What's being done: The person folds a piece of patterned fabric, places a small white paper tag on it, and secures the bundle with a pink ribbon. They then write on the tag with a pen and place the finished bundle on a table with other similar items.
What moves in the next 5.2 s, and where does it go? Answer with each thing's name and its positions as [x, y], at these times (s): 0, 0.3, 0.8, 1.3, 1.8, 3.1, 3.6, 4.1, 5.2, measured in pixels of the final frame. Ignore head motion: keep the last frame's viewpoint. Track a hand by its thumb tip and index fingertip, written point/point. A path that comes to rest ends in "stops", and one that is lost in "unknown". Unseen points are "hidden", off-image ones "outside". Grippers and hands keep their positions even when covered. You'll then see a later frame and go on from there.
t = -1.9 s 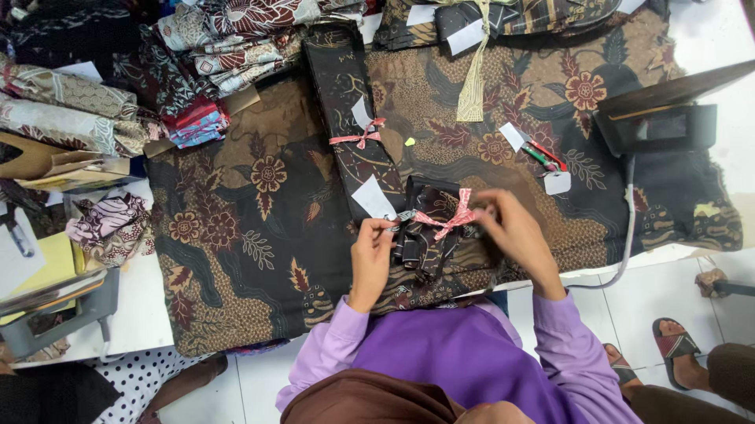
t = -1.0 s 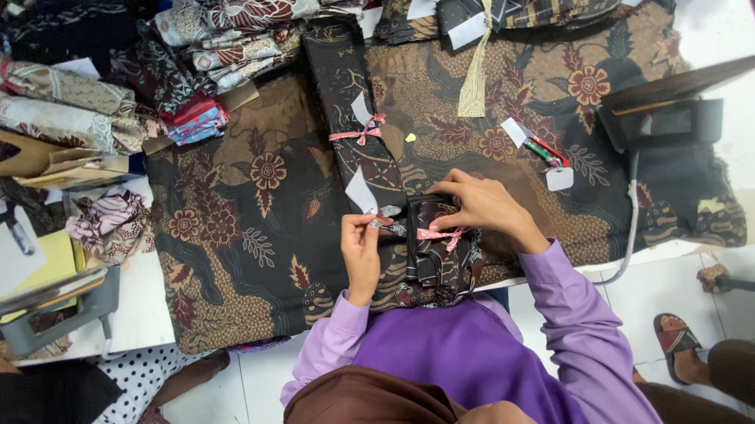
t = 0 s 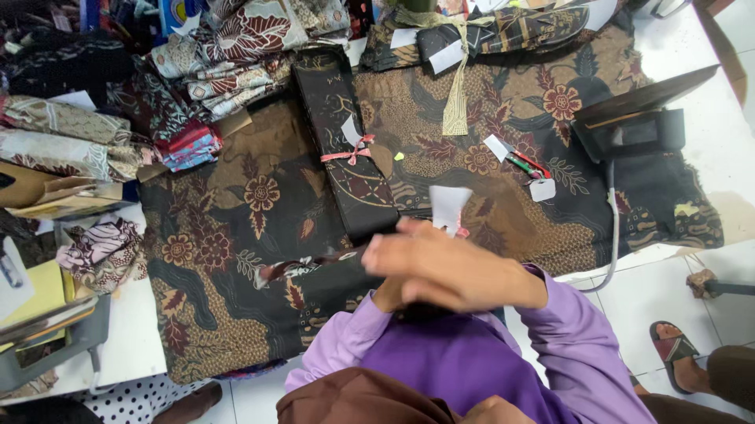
small dark batik bundle with pink ribbon: [438, 267] [435, 270] [439, 253] [446, 253] [442, 260] [431, 248] [432, 245] [442, 249] [433, 263]
patterned fabric strip with white tag: [377, 247] [403, 233] [417, 231] [416, 243] [411, 252] [421, 241] [423, 233] [428, 232] [400, 244]
left hand: [445, 254]/[446, 226] [433, 235]/[438, 243] [440, 225]/[441, 231] [446, 234]/[443, 232] [440, 236]/[439, 230] [381, 249]/[376, 252] [402, 234]/[414, 242] [423, 237]/[424, 229] [419, 241]/[415, 236]
right hand: [410, 292]/[382, 256] [440, 246]/[427, 215] [442, 238]/[443, 212] [439, 233]/[447, 211] [439, 234]/[450, 223] [464, 227]/[465, 227] [457, 222]/[451, 221] [459, 217]/[456, 213] [434, 234]/[434, 225]

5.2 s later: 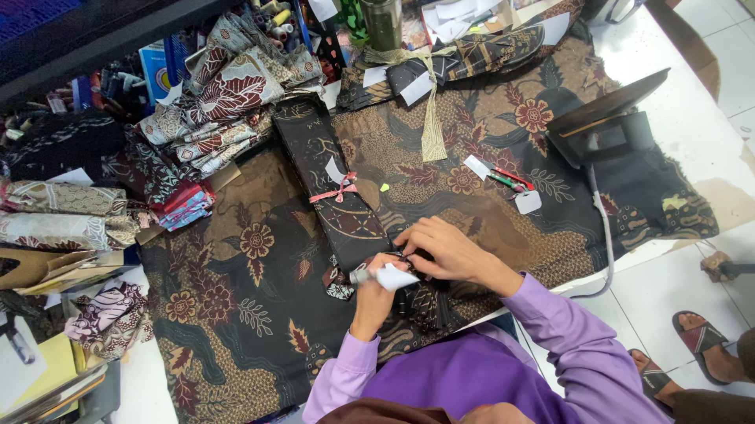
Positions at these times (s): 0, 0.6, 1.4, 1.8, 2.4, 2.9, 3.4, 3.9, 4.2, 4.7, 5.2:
small dark batik bundle with pink ribbon: [418, 289] [414, 288] [415, 278] [415, 281] [415, 265] [409, 261] [413, 261] [411, 262] [408, 264] [403, 265] [401, 269]
patterned fabric strip with white tag: [383, 276] [399, 270] [419, 280] [415, 285] [400, 277] [387, 265] [391, 261] [391, 260] [390, 266] stops
green and red thread snips with tag: [511, 180] [511, 180] [511, 180] [511, 180] [511, 180] [478, 220] [484, 255] [434, 304] [422, 297] [395, 310] [387, 314]
small white paper slip: [477, 167] [477, 167] [477, 167] [477, 167] [477, 167] [445, 199] stops
left hand: [402, 269]/[398, 265] [396, 269]/[389, 266] [397, 281]/[397, 271] [397, 270]/[398, 264] [384, 281]/[382, 275] [406, 291]/[385, 299] [409, 276]/[398, 274] [389, 284]/[389, 291] [371, 279]/[376, 285] [364, 301]/[356, 296] [372, 316]/[357, 316]
right hand: [414, 261]/[411, 252] [432, 267]/[432, 255] [446, 255]/[435, 243] [410, 268]/[401, 262] [431, 235]/[430, 230] [500, 220]/[491, 206] [476, 261]/[471, 242] [438, 301]/[426, 305] [429, 297]/[416, 302] [410, 306]/[396, 319] [400, 307]/[391, 324]

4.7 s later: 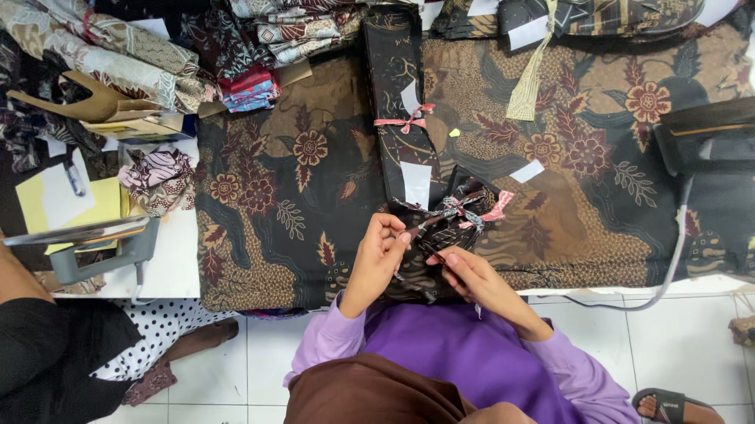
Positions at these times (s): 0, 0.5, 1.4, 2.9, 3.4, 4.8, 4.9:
small dark batik bundle with pink ribbon: [455, 216] [453, 219] [470, 218] [436, 134] [396, 132] [388, 140] [385, 143]
long dark batik bundle with pink ribbon: [400, 112] [400, 112] [400, 112] [399, 118] [400, 106] [382, 124] [378, 127]
batik bundle with cream ribbon: [597, 10] [597, 10] [597, 10] [597, 10] outside [593, 20] [582, 50]
patterned fabric strip with white tag: [439, 210] [437, 213] [456, 202] [424, 134] [389, 129] [377, 137] [374, 139]
green and red thread snips with tag: [439, 254] [428, 254] hidden [567, 204] stops
left hand: [406, 236]/[400, 229] [412, 252]/[397, 248] [363, 244]/[351, 237] [368, 108]/[383, 107] [386, 115]/[390, 116] [368, 117]/[382, 115] [365, 117]/[381, 117]
right hand: [450, 257]/[431, 264] [440, 255]/[425, 267] [556, 223]/[552, 211] [447, 107]/[474, 69] [558, 2]/outside outside [584, 8]/outside

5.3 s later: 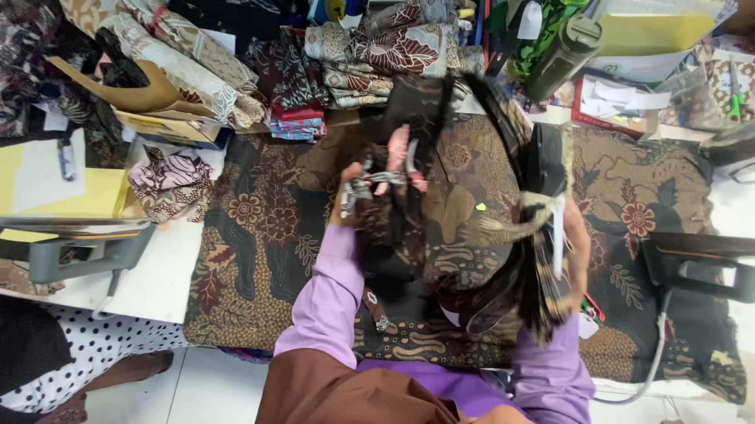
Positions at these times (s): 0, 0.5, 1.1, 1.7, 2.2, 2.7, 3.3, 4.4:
small dark batik bundle with pink ribbon: [383, 194] [317, 201] [414, 218] [409, 218] [400, 214] [383, 236] [354, 265] [246, 298]
long dark batik bundle with pink ribbon: [401, 183] [344, 157] [425, 206] [412, 204] [411, 195] [394, 219] [368, 230] [252, 257]
batik bundle with cream ribbon: [537, 218] [416, 220] [400, 274] [399, 281] [389, 282] [356, 281] hidden hidden
patterned fabric strip with white tag: [368, 183] [302, 185] [410, 204] [402, 203] [390, 200] [376, 233] [346, 276] [240, 291]
left hand: [371, 160]/[397, 150] [284, 155]/[322, 108] [396, 183]/[406, 186] [383, 183]/[390, 189] [374, 183]/[380, 196] [372, 212]/[373, 222] [346, 242]/[365, 251] [223, 292]/[254, 273]
right hand: [552, 198]/[553, 175] [436, 196]/[453, 167] [450, 196]/[436, 195] [442, 196]/[443, 184] [447, 191]/[430, 189] [411, 218]/[415, 220] [342, 234]/[346, 225] [310, 281]/[308, 251]

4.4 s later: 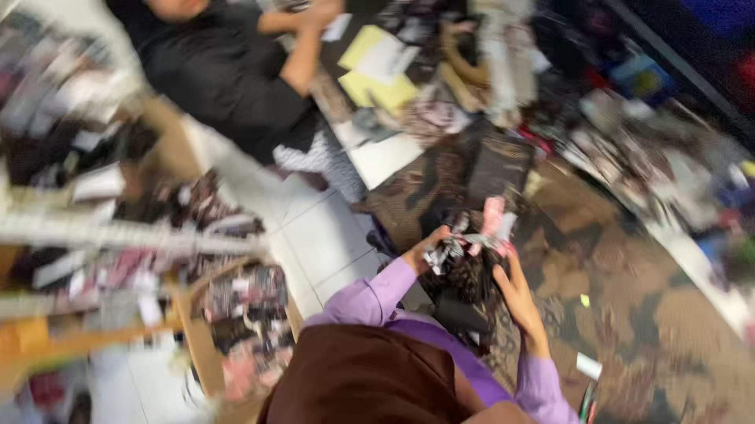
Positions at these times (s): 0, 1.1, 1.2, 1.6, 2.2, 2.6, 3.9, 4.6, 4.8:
small dark batik bundle with pink ribbon: [472, 253] [472, 249] [478, 249] [537, 278] [553, 285] stops
long dark batik bundle with pink ribbon: [486, 230] [478, 233] [477, 236] [476, 245] [477, 244] [486, 242] [483, 259] stops
patterned fabric strip with white tag: [466, 243] [467, 251] [473, 251] [529, 271] [543, 283] stops
left hand: [450, 229]/[469, 234] [461, 228]/[476, 239] [452, 225]/[471, 235] [458, 284]/[441, 269] [466, 303]/[456, 301] [477, 288]/[473, 287] [479, 243]/[481, 229] [477, 235]/[478, 221] [477, 237]/[476, 222]
right hand: [497, 274]/[507, 254] [452, 266]/[498, 241] [463, 266]/[503, 242] [524, 273]/[557, 266] [495, 292]/[510, 291] [506, 287]/[493, 290] [477, 292]/[487, 275] [477, 317]/[492, 287] [477, 316]/[491, 284]

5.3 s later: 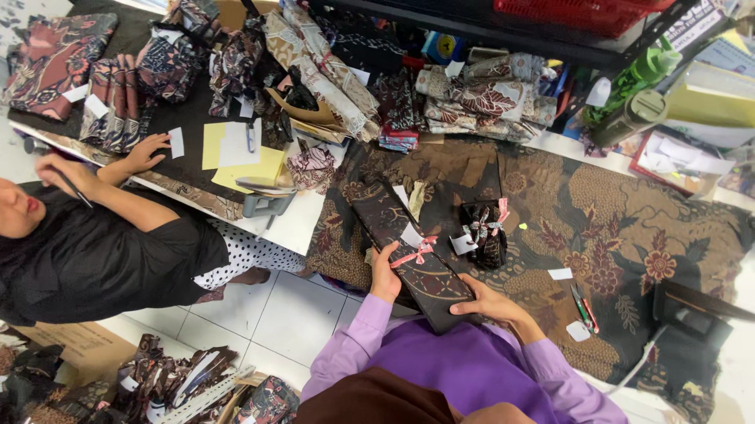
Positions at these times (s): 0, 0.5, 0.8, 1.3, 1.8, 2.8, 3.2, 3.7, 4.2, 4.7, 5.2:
small dark batik bundle with pink ribbon: [484, 232] [484, 232] [484, 232] [484, 232] [484, 232] [484, 232] [484, 232] [484, 232] [484, 232] [473, 208] [466, 213]
long dark batik bundle with pink ribbon: [412, 254] [421, 254] [420, 261] [399, 261] [407, 259] [431, 216] [406, 85] [338, 58] [336, 54] hidden hidden
patterned fabric strip with white tag: [475, 234] [475, 234] [475, 234] [475, 234] [475, 234] [475, 234] [475, 234] [475, 234] [475, 234] [466, 214] [460, 217]
left hand: [394, 244]/[388, 232] [390, 246]/[394, 238] [389, 252]/[394, 245] [375, 248]/[371, 239] [377, 246]/[374, 234] [404, 214]/[393, 197] [390, 96]/[368, 68] [371, 193]/[358, 180] [390, 243]/[381, 235] [415, 232]/[404, 227] [418, 230]/[405, 228]
right hand: [453, 310]/[454, 276] [484, 278]/[481, 272] [471, 290]/[470, 277] [453, 308]/[454, 284] [463, 305]/[464, 284] [487, 266]/[485, 253] [468, 157]/[467, 142] [387, 77]/[394, 65] [467, 170]/[466, 162] [470, 210]/[492, 202] [462, 217]/[479, 209]

